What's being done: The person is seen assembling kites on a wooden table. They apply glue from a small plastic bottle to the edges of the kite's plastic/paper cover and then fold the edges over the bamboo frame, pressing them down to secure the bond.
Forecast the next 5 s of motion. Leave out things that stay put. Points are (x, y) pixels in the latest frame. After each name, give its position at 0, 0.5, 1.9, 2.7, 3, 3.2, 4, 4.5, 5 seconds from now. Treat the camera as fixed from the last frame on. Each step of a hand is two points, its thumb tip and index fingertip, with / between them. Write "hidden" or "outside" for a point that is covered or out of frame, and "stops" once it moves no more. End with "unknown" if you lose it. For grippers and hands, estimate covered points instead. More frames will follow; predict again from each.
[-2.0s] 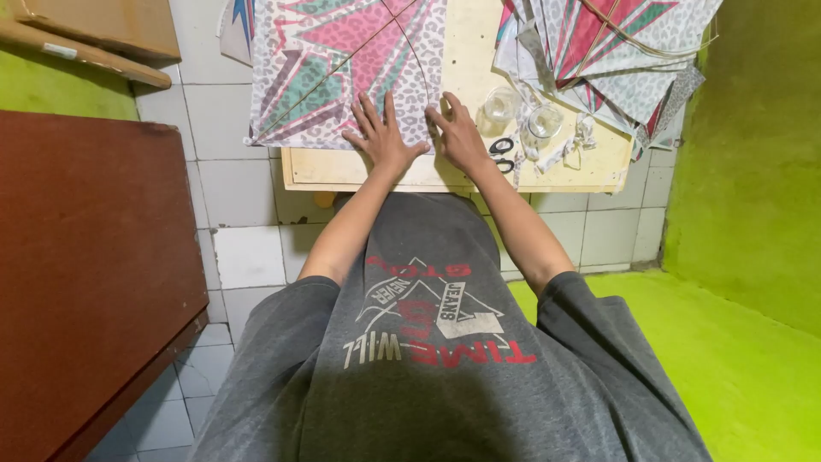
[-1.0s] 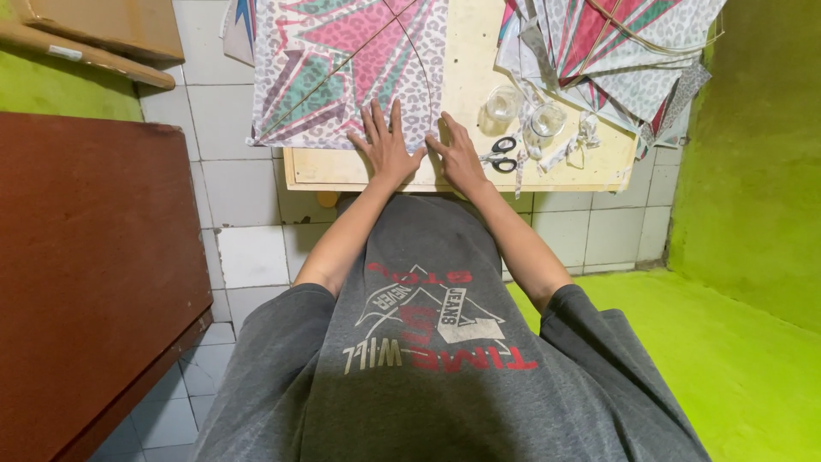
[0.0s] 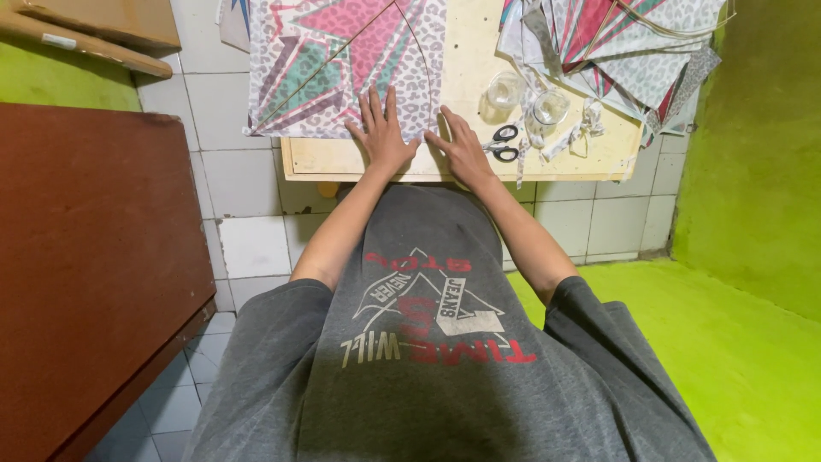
leopard-print kite with pink and green star: (348, 44) (350, 42) (341, 28) (315, 25) (320, 28) (326, 34) (337, 40) (341, 29) (344, 26)
left hand: (417, 141)/(391, 88) (416, 141)/(391, 88) (302, 79)/(301, 74) (328, 93)/(320, 67) (334, 91)/(319, 68) (345, 96)/(330, 71) (349, 64)/(347, 39) outside outside
right hand: (454, 142)/(424, 135) (455, 123)/(426, 110) (433, 126)/(428, 93) (445, 20)/outside outside outside outside outside outside

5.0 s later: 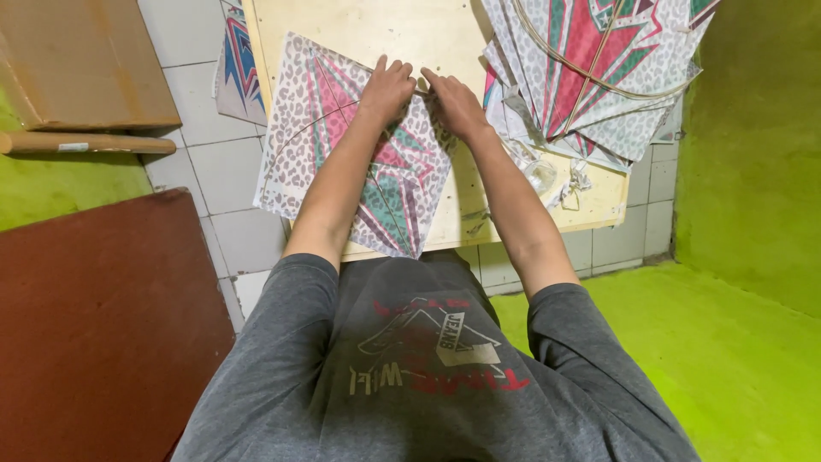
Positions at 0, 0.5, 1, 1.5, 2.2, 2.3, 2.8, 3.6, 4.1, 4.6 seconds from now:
left hand: (402, 97)/(410, 89) (397, 101)/(412, 82) (399, 117)/(409, 86) (386, 109)/(398, 65) (365, 104)/(339, 52) (367, 103)/(337, 52) (366, 105)/(351, 45) (364, 106)/(377, 75) (358, 103)/(364, 68) (361, 90)/(326, 54)
right hand: (431, 99)/(421, 69) (438, 113)/(423, 82) (438, 121)/(428, 89) (419, 135)/(427, 99) (420, 136)/(424, 98) (422, 136)/(424, 98) (423, 136)/(425, 99) (403, 127)/(405, 85) (384, 124)/(386, 87) (388, 123)/(391, 88)

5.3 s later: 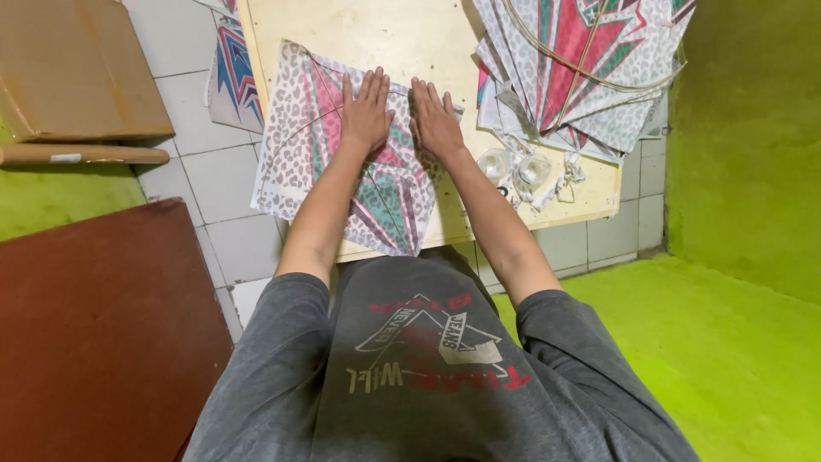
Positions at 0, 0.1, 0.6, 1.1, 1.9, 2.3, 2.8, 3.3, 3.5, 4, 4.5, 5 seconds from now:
left hand: (397, 108)/(388, 75) (397, 110)/(388, 75) (391, 104)/(381, 74) (394, 109)/(386, 77) (395, 113)/(388, 80) (394, 118)/(388, 81) (396, 121)/(387, 80) (395, 120)/(387, 81) (395, 120)/(387, 81) (396, 122)/(387, 79) (381, 119)/(354, 73) (351, 111)/(334, 49)
right hand: (410, 115)/(414, 80) (414, 118)/(419, 85) (424, 129)/(433, 94) (433, 128)/(445, 93) (453, 134)/(461, 96) (434, 129)/(442, 95) (417, 130)/(426, 94) (422, 131)/(436, 94) (426, 126)/(439, 87) (422, 130)/(432, 93) stops

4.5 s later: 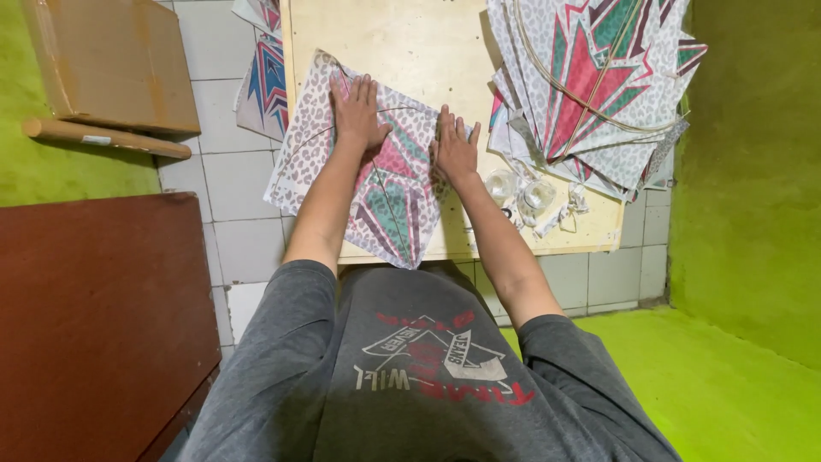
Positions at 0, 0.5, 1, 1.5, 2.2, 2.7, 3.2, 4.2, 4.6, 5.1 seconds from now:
left hand: (395, 125)/(375, 80) (368, 114)/(360, 56) (367, 113)/(378, 77) (371, 107)/(352, 66) (341, 89)/(354, 60) (335, 97)/(341, 60) (337, 86)/(336, 63) (338, 98)/(337, 59) (338, 95)/(336, 58) (334, 101)/(338, 66)
right hand: (433, 139)/(444, 106) (432, 140)/(443, 106) (399, 124)/(406, 89) (392, 119)/(406, 84) stops

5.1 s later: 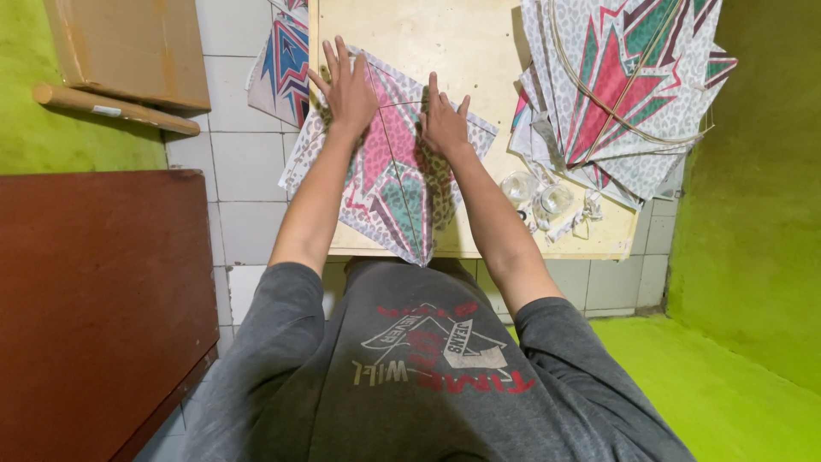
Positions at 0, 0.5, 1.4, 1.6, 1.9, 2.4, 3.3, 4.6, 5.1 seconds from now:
leopard-print kite with pink and green star: (389, 146) (390, 153) (394, 123) (398, 123) (403, 128) (406, 132) (403, 153) stops
clear plastic glue cup: (518, 187) (518, 187) (518, 187) (518, 187) (518, 187) (518, 187) (482, 199) (470, 216) (485, 215)
left hand: (357, 90)/(365, 53) (406, 203)/(398, 193) (393, 165)/(396, 168) (392, 162)/(394, 167) (398, 169)/(395, 166) (398, 201)/(395, 186) (444, 215)/(453, 186) (432, 243)/(495, 229) (463, 289)/(512, 229)
right hand: (416, 112)/(434, 73) (420, 121)/(417, 89) (531, 158)/(567, 129) (521, 188)/(542, 163) (481, 211)/(491, 184) (503, 198)/(482, 183) (464, 238)/(535, 196) (435, 291)/(472, 275) (477, 309)/(460, 258)

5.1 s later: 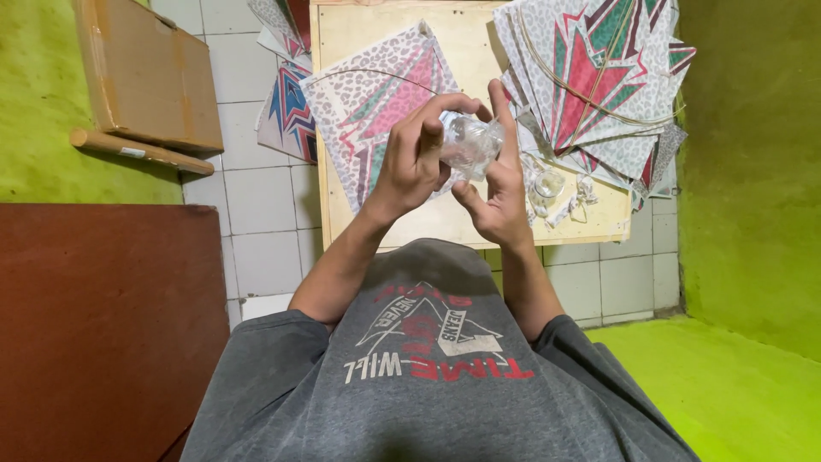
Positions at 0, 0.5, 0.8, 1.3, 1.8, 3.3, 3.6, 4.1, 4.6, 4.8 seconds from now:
clear plastic glue cup: (467, 145) (474, 149) (480, 153) (473, 158) (471, 161) (469, 146) (481, 136) (484, 133) (458, 126) (488, 158)
left hand: (435, 125)/(480, 107) (422, 136)/(474, 123) (442, 146)/(480, 125) (457, 139)/(463, 130) (464, 158)/(466, 129) (441, 117)/(439, 126) (459, 108)/(448, 116) (453, 104)/(444, 124) (407, 79)/(419, 82) (453, 118)/(509, 150)
right hand: (457, 183)/(442, 156) (460, 188)/(452, 147) (497, 172)/(472, 107) (493, 170)/(467, 146) (491, 178)/(467, 148) (479, 171)/(459, 134) (490, 158)/(468, 129) (509, 177)/(472, 133) (504, 192)/(522, 131) (462, 197)/(541, 119)

